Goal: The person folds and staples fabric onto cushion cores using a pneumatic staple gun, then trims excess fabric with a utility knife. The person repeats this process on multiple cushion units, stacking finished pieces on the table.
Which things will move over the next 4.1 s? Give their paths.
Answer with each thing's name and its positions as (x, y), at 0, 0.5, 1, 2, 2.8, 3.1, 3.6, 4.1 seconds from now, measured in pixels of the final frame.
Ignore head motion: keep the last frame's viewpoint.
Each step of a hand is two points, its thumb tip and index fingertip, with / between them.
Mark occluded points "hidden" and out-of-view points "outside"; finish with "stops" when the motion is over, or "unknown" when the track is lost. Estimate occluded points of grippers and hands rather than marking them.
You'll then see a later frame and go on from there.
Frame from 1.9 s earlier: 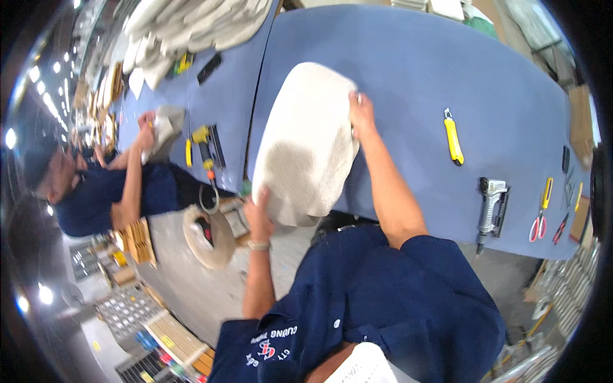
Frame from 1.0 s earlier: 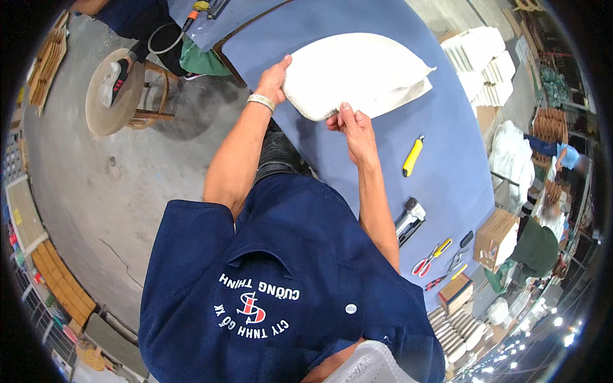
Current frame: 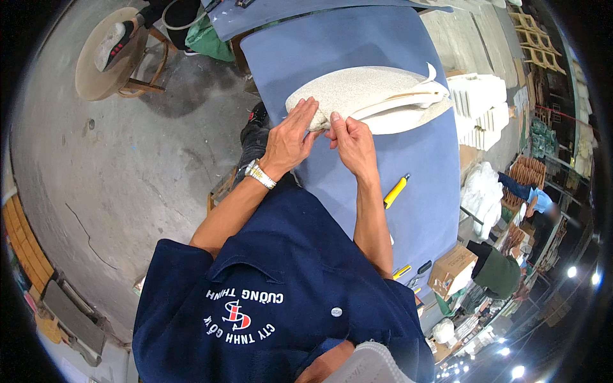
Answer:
cream fabric-covered cushion: (370, 99) (378, 84) (381, 82) (374, 85) (372, 71) (367, 71) (363, 79) (361, 72)
left hand: (316, 131)/(316, 101) (310, 108)/(312, 81) (310, 110)/(315, 94) (310, 110)/(312, 83) (299, 90)/(292, 73) (294, 89)/(292, 73) (294, 95)/(291, 72) (292, 88)/(288, 67)
right hand: (333, 113)/(331, 137) (329, 89)/(324, 112) (329, 81)/(327, 106) (328, 93)/(324, 117) (305, 90)/(295, 100) (298, 94)/(287, 101) (368, 162)/(368, 162) (369, 222)/(382, 229)

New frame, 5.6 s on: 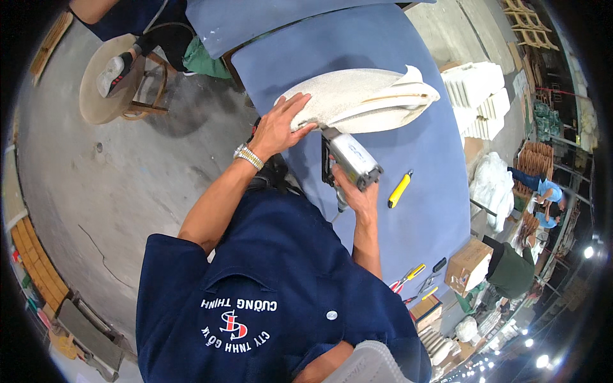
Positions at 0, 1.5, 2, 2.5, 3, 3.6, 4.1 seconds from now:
cream fabric-covered cushion: (359, 100) (363, 91) (369, 90) (365, 91) (359, 98) (350, 118) (340, 116)
silver pneumatic staple gun: (349, 163) (322, 133) (318, 136) (315, 140) (333, 157) (389, 242) (389, 242)
left hand: (310, 126)/(308, 96) (292, 121)/(301, 85) (287, 118)/(307, 87) (291, 121)/(305, 89) (295, 133)/(300, 94) (288, 156)/(308, 130) (276, 160)/(298, 132)
right hand: (332, 170)/(342, 150) (309, 141)/(319, 112) (305, 146)/(315, 116) (304, 148)/(313, 117) (318, 169)/(331, 139) (381, 197)/(388, 192) (402, 141)/(398, 148)

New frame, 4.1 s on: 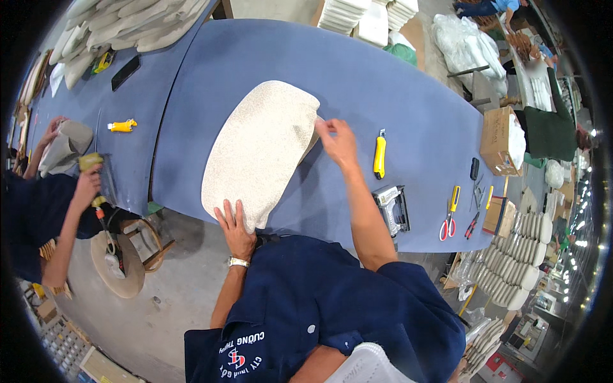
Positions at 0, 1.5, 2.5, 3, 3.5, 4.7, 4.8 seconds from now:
cream fabric-covered cushion: (259, 153) (304, 200) (303, 202) (301, 200) (300, 200) (294, 210) (292, 211)
left hand: (249, 228)/(238, 202) (300, 213)/(313, 173) (304, 214)/(322, 181) (305, 212)/(323, 177) (305, 211)/(327, 178) (326, 194)/(324, 160) (327, 190)/(326, 158)
right hand: (316, 123)/(324, 128) (322, 195)/(329, 202) (327, 198)/(329, 203) (327, 193)/(329, 198) (331, 193)/(333, 201) (332, 189)/(324, 190) (333, 189)/(323, 188)

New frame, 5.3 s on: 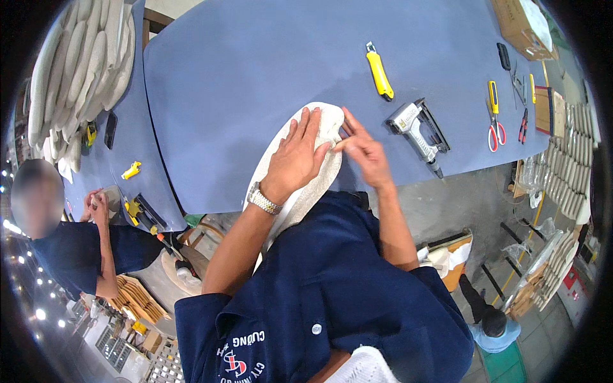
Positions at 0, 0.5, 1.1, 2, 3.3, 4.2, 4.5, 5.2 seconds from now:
silver pneumatic staple gun: (419, 132) (415, 125) (364, 166) (356, 160) (368, 156) (365, 156) (365, 158) (356, 178)
left hand: (327, 145)/(314, 110) (327, 144)/(314, 108) (322, 147)/(313, 109) (315, 154)/(309, 108) (318, 148)/(324, 109) (321, 153)/(312, 107) (323, 160)/(305, 115) (316, 163)/(303, 121)
right hand: (350, 143)/(343, 139) (409, 137)/(424, 119) (354, 177)/(358, 141) (350, 173)/(347, 137) (356, 163)/(359, 130) (356, 164)/(354, 133) (356, 164)/(357, 135) (350, 184)/(348, 152)

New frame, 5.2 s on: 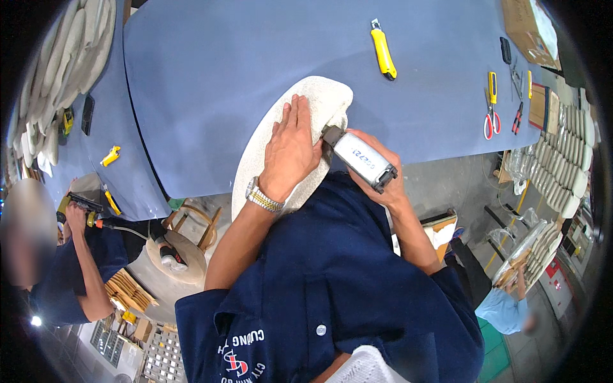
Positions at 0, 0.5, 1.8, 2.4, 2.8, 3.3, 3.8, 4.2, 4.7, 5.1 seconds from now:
cream fabric-covered cushion: (289, 148) (288, 149) (312, 150) (317, 136) (318, 134) (318, 130) (312, 131) (307, 136) (281, 181) outside
silver pneumatic staple gun: (360, 160) (357, 157) (396, 113) (388, 132) (386, 145) (386, 141) (383, 144) (393, 122) (393, 109) (410, 93)
left hand: (313, 142)/(300, 97) (309, 140)/(300, 95) (359, 99)/(350, 76) (342, 130)/(323, 85) (334, 131)/(317, 88) (335, 132)/(322, 88) (338, 136)/(328, 91) (349, 117)/(334, 82) (324, 176)/(320, 129) outside
right hand: (350, 165)/(350, 132) (346, 166)/(346, 130) (385, 124)/(399, 99) (374, 141)/(380, 110) (374, 153)/(379, 119) (373, 152)/(376, 116) (375, 158)/(374, 124) (379, 133)/(388, 112) (377, 115)/(383, 106) (376, 114)/(386, 103)

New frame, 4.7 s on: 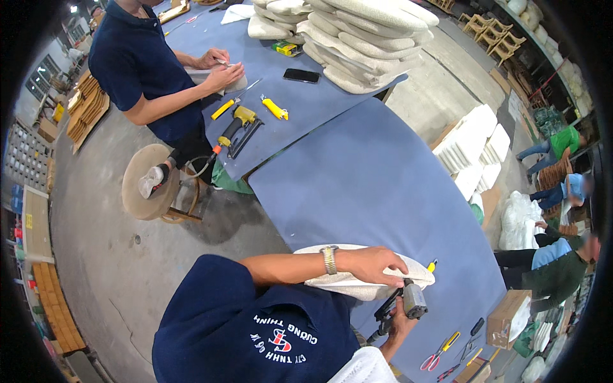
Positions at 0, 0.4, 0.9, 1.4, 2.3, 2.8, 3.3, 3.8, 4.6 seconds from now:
cream fabric-covered cushion: (364, 272) (353, 218) (353, 218) (380, 271) (377, 270) (368, 268) (362, 199) stops
silver pneumatic staple gun: (407, 303) (427, 299) (405, 300) (399, 299) (397, 300) (373, 310) (361, 333) (367, 357) outside
left hand: (396, 288)/(404, 272) (259, 320)/(300, 329) (425, 209)/(435, 211) (390, 272)/(395, 257) (377, 275)/(394, 254) (371, 263)/(396, 243) (365, 219)/(384, 203) (412, 273)/(409, 260) (471, 338)/(472, 333)
right hand: (398, 298)/(402, 297) (403, 296)/(409, 296) (394, 295)/(399, 297) (389, 296)/(403, 288) (385, 301)/(402, 287) (361, 307)/(389, 302) (356, 328)/(375, 324) (363, 354)/(380, 349) outside

